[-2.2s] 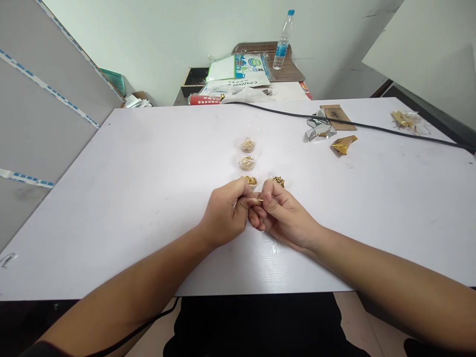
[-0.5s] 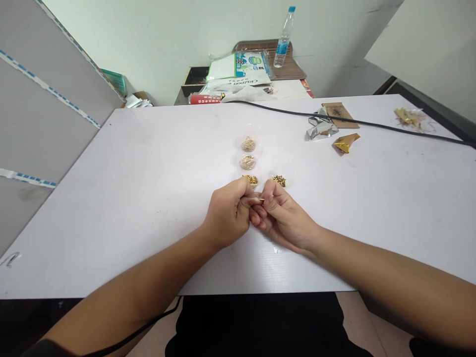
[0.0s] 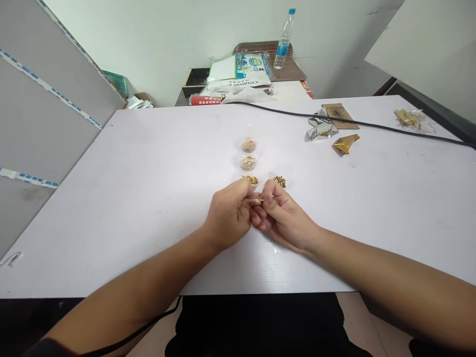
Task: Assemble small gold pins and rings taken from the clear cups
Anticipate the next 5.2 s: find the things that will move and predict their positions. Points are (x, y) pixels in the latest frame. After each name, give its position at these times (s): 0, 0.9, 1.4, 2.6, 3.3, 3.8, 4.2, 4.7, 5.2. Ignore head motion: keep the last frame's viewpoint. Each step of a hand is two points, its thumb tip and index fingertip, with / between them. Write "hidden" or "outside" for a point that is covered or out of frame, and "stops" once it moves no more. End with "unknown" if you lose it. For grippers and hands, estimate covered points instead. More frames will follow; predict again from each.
small gold pin: (261, 200) (261, 200) (262, 196) (264, 195) (268, 204) (268, 206) (270, 211) stops
left hand: (254, 199)/(249, 209) (254, 196)/(248, 208) (258, 194)/(253, 205) (261, 198)/(259, 203) (264, 204)/(258, 214) (266, 206)/(261, 218) (267, 213)/(265, 224) (264, 213)/(263, 224) (262, 211)/(263, 223)
right hand: (264, 192)/(268, 203) (263, 192)/(267, 203) (264, 187)/(264, 200) (264, 196)/(268, 204) (272, 201)/(271, 215) (271, 204)/(269, 217) (272, 211)/(272, 223) stops

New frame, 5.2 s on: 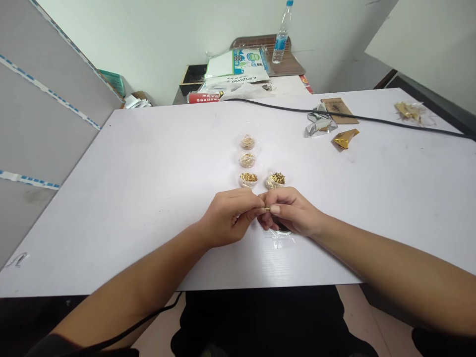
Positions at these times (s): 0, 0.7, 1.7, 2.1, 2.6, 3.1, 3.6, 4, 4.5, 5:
small gold pin: (267, 208) (262, 201) (265, 206) (266, 205) (267, 206) (267, 205) (268, 202) (263, 202) (274, 186) hidden
left hand: (261, 208)/(262, 219) (260, 206)/(262, 211) (259, 209)/(254, 221) (262, 208)/(258, 221) (262, 207)/(258, 221) (262, 207)/(262, 221) (261, 204)/(259, 218) (265, 203)/(256, 221) (247, 144)/(249, 148) (247, 154)/(250, 155)
right hand: (268, 208)/(269, 220) (265, 199)/(272, 212) (268, 205)/(266, 222) (269, 205)/(266, 221) (270, 205)/(273, 223) (268, 205)/(271, 222) (272, 201)/(270, 216) (265, 207)/(266, 203) (277, 187)/(275, 188) (263, 211)/(259, 212)

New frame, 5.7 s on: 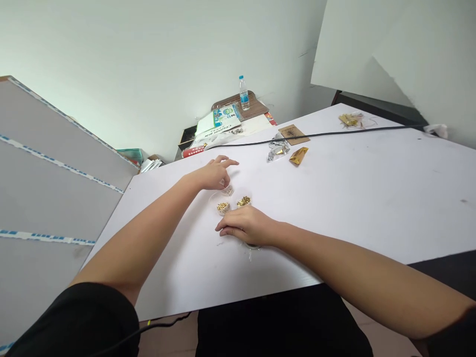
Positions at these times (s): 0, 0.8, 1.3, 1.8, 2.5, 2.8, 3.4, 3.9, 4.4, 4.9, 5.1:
small gold pin: hidden hidden (217, 229) (219, 217) (221, 218) (218, 218) (219, 218) (219, 216) (221, 212) (219, 214) (218, 215)
tiny gold ring piece: hidden hidden (204, 211) (215, 218) (217, 215) (216, 214) (216, 214) (214, 213) (218, 212) (216, 215) (215, 216)
left hand: (222, 186)/(223, 190) (202, 203)/(200, 207) (204, 210)/(203, 212) (214, 219)/(215, 217) (216, 215)/(216, 214) (215, 213)/(215, 213) (216, 213)/(215, 213) (215, 212)/(214, 211) (218, 213)/(220, 210) (218, 218)/(213, 213) (217, 219)/(211, 213)
right hand: (221, 232)/(218, 232) (217, 234)/(216, 236) (217, 230)/(221, 232) (220, 219)/(219, 216) (221, 215)/(222, 212) (219, 215)/(222, 211) (220, 215)/(220, 213) (219, 213)/(221, 212) stops

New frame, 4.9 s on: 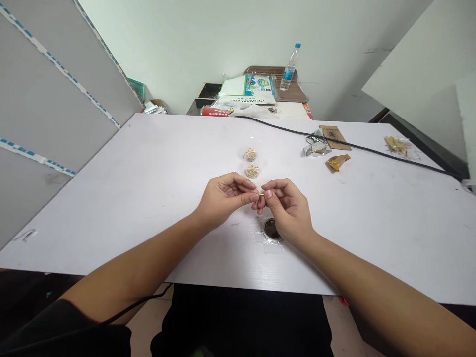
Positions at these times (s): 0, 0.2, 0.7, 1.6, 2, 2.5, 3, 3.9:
small gold pin: (262, 194) (261, 195) (261, 195) (259, 198) (258, 201) (258, 196) (260, 197) (257, 203)
left hand: (262, 199)/(252, 191) (262, 199)/(250, 190) (259, 196)/(250, 186) (257, 199)/(236, 189) (257, 201)/(241, 192) (256, 198)/(245, 181) (254, 200)/(255, 203) (249, 204)/(248, 210)
right hand: (266, 191)/(264, 190) (265, 191)/(263, 190) (265, 191)/(264, 191) (261, 195)/(249, 182) (259, 197)/(246, 179) (261, 195)/(259, 206) (263, 193)/(264, 210) (262, 205)/(267, 218)

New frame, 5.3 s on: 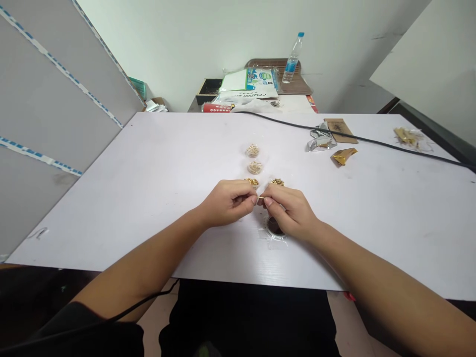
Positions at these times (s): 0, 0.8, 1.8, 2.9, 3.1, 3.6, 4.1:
right hand: (265, 199)/(262, 209) (265, 198)/(260, 204) (264, 197)/(270, 214) (262, 197)/(268, 211) (262, 197)/(267, 211) (265, 198)/(269, 214) (265, 198)/(275, 211)

